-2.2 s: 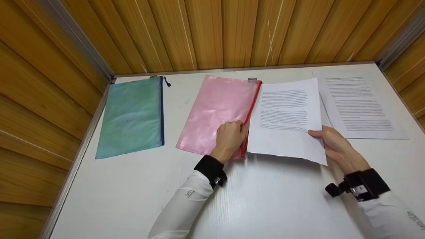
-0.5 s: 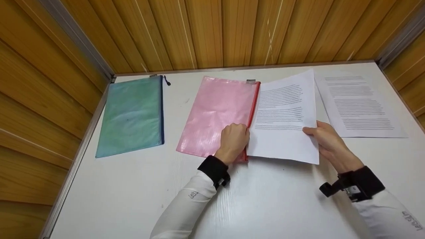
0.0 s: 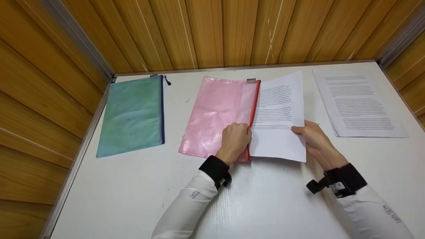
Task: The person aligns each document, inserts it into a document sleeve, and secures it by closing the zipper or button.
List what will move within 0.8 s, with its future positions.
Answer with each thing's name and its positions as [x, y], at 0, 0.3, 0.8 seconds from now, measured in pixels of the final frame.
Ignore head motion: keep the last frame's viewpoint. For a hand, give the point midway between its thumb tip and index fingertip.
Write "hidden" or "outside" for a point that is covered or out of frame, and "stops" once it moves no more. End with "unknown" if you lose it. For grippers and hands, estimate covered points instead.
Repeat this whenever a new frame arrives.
printed white paper sheet: [273, 118] [264, 118] hidden

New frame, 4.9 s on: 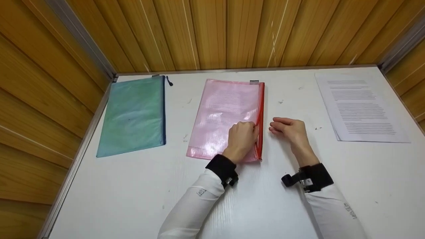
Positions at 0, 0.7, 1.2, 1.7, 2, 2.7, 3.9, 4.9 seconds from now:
left hand: [258, 132] [262, 139] [260, 149] [259, 160] [258, 160] [256, 155] [254, 129] [253, 132]
right hand: [277, 123] [285, 122] [286, 122] [286, 123] [287, 124] [286, 126] [272, 129] [263, 135]

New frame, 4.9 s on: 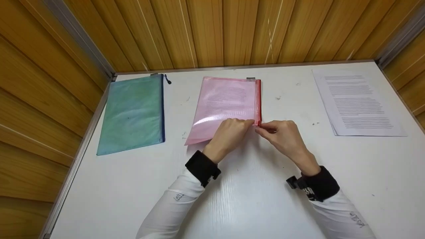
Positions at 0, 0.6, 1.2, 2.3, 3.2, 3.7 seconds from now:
pink zippered document sleeve: [226, 109] [225, 109] [226, 110] [228, 113] [243, 110] hidden
printed white paper sheet: [227, 108] [227, 108] [227, 109] [229, 112] [245, 110] hidden
left hand: [251, 128] [252, 129] [256, 135] [255, 138] [241, 138] unknown
right hand: [261, 131] [264, 131] [264, 133] [269, 133] [283, 129] unknown

